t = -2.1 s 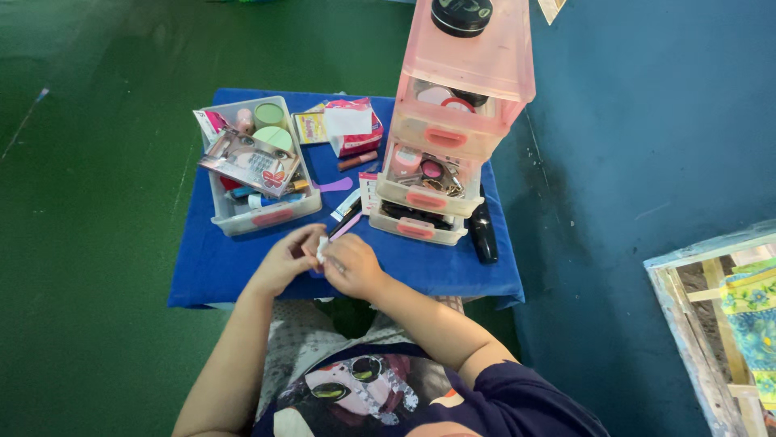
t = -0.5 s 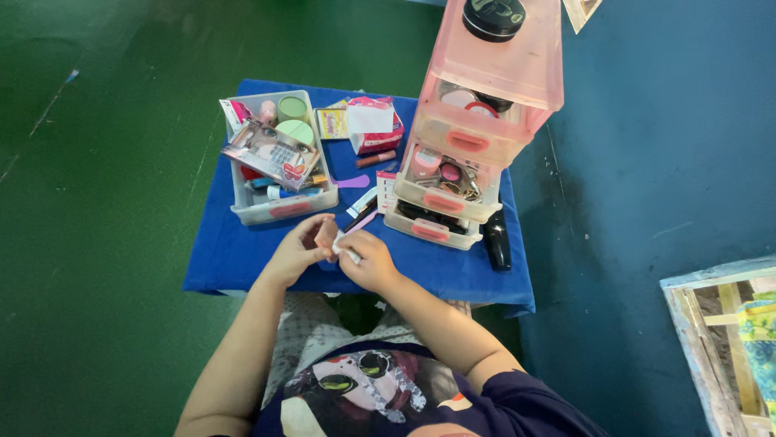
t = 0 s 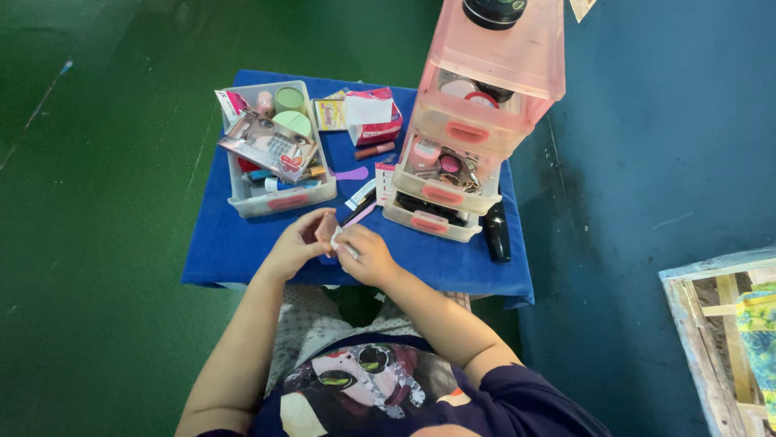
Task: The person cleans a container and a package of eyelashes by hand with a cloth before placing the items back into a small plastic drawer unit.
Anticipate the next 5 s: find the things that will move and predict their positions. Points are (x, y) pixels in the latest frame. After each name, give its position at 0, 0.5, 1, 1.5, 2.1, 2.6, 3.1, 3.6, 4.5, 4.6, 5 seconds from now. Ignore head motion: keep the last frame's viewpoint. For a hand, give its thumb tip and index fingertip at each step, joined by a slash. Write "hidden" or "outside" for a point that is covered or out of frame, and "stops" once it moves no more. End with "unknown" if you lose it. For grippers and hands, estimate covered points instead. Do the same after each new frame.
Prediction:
left hand: (331, 248)/(333, 212) (331, 247)/(335, 212) (329, 241)/(330, 209) (325, 238)/(326, 204) (322, 233)/(324, 203) (325, 238)/(323, 202) (316, 233)/(315, 201) (331, 249)/(323, 204) (326, 235)/(317, 196) (325, 235)/(321, 199) (333, 238)/(333, 208)
right hand: (339, 252)/(337, 245) (338, 247)/(337, 239) (341, 245)/(340, 237) (340, 246)/(339, 238) (339, 244)/(339, 236) (339, 244)/(338, 236) (343, 235)/(343, 227) (348, 232)/(350, 224) (344, 240)/(342, 233) (339, 246)/(336, 236) (340, 244)/(335, 234)

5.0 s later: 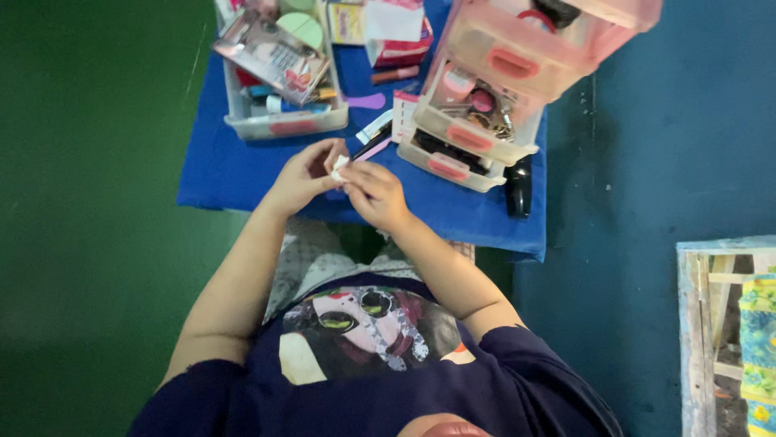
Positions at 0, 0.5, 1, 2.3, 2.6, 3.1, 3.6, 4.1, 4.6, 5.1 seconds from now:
small peach makeup compact: (333, 159) (333, 165) (346, 175) (349, 172) (350, 171) (334, 163) (337, 170) (325, 152) hidden hidden
crumpled white wipe: (339, 169) (341, 161) (350, 163) (353, 168) (354, 156) (355, 163) (369, 188) (366, 182) (376, 179) (385, 179)
left hand: (340, 179)/(341, 145) (338, 178)/(343, 148) (353, 181)/(353, 153) (355, 194)/(349, 151) (353, 196)/(350, 154) (344, 186)/(331, 140) (340, 180)/(334, 147) (333, 166)/(319, 135) (280, 105)/(256, 98) (288, 99)/(265, 98)
right hand: (348, 186)/(343, 174) (349, 178)/(342, 163) (366, 180)/(351, 165) (370, 180)/(354, 172) (371, 168)/(357, 152) (371, 168)/(360, 154) (351, 188)/(367, 161) (346, 185)/(352, 160) (363, 173)/(371, 151) (371, 172)/(379, 151)

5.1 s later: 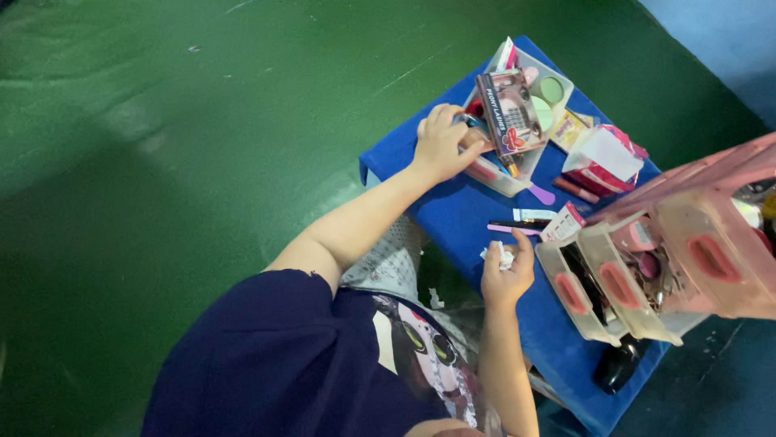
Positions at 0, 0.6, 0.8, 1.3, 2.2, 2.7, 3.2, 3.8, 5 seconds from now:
crumpled white wipe: (501, 256) (505, 253) (500, 252) (477, 249) (503, 261) (648, 322) (604, 323) (558, 350) (640, 319)
false eyelash package: (509, 112) (513, 112) (515, 122) (492, 134) (521, 145) stops
clear plastic drawer with pink handle: (633, 272) (633, 272) (633, 272) (633, 272) (633, 272) (633, 272) (629, 277) (617, 289) (614, 287)
pink patterned notepad: hidden hidden hidden hidden hidden hidden outside outside (757, 292)
left hand: (478, 147)/(461, 135) (516, 124)/(495, 81) (525, 133)/(507, 77) (488, 144)/(493, 100) (488, 226)/(486, 222) (492, 226)/(491, 222) (489, 223)/(489, 220) (490, 228)/(487, 225) (484, 229)/(482, 227)
right hand: (493, 243)/(513, 233) (496, 243)/(514, 231) (493, 242)/(511, 229) (468, 239)/(486, 223) (499, 249)/(513, 242) (653, 312)/(664, 303) (604, 309)/(609, 304) (562, 339)/(565, 325) (627, 305)/(650, 291)

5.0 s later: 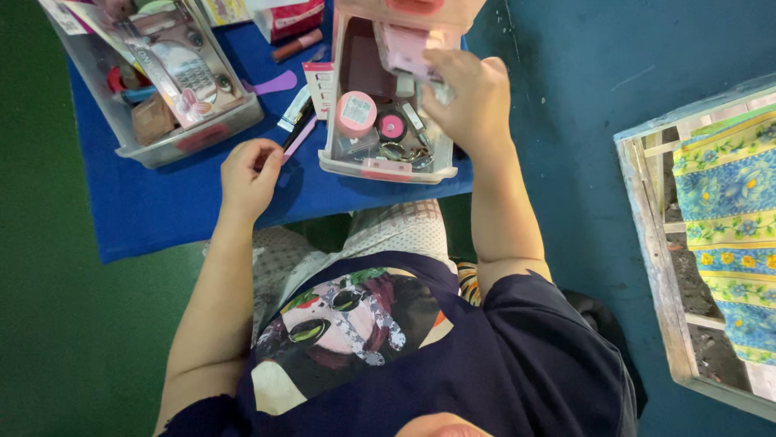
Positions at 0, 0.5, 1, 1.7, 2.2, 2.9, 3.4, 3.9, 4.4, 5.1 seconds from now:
crumpled white wipe: (441, 92) (457, 78) (434, 105) hidden hidden hidden hidden hidden hidden (315, 143)
pink patterned notepad: (415, 51) (426, 45) (428, 50) (409, 71) (409, 71) (409, 71) (409, 71) (409, 71) (409, 71) hidden
light blue and white cosmetic tube: hidden (428, 92) (428, 92) (426, 74) (420, 61) (423, 62) (431, 90) (299, 170) (259, 160) (269, 151)
left hand: (279, 151)/(276, 150) (278, 151)/(275, 150) (274, 148)/(271, 147) (278, 145)/(275, 143) (276, 147)/(273, 145) (278, 146)/(274, 143) (276, 146)/(273, 144) (279, 182)/(291, 160) (269, 156)/(284, 156) (280, 153)/(289, 140)
right hand: (425, 90)/(424, 61) (427, 74)/(450, 62) (427, 101)/(433, 89) (435, 114)/(430, 90) (428, 88)/(426, 86) (430, 90)/(422, 88) (433, 119)/(427, 107) (352, 221)/(337, 213) (324, 193)/(317, 175) (325, 145)/(314, 117)

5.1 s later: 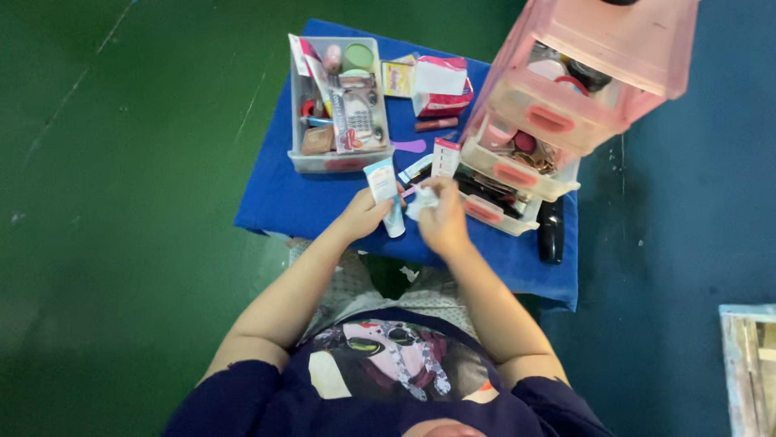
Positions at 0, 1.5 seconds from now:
crumpled white wipe: (422, 203) (398, 225)
right hand: (429, 207)/(430, 184) (408, 250)/(411, 227)

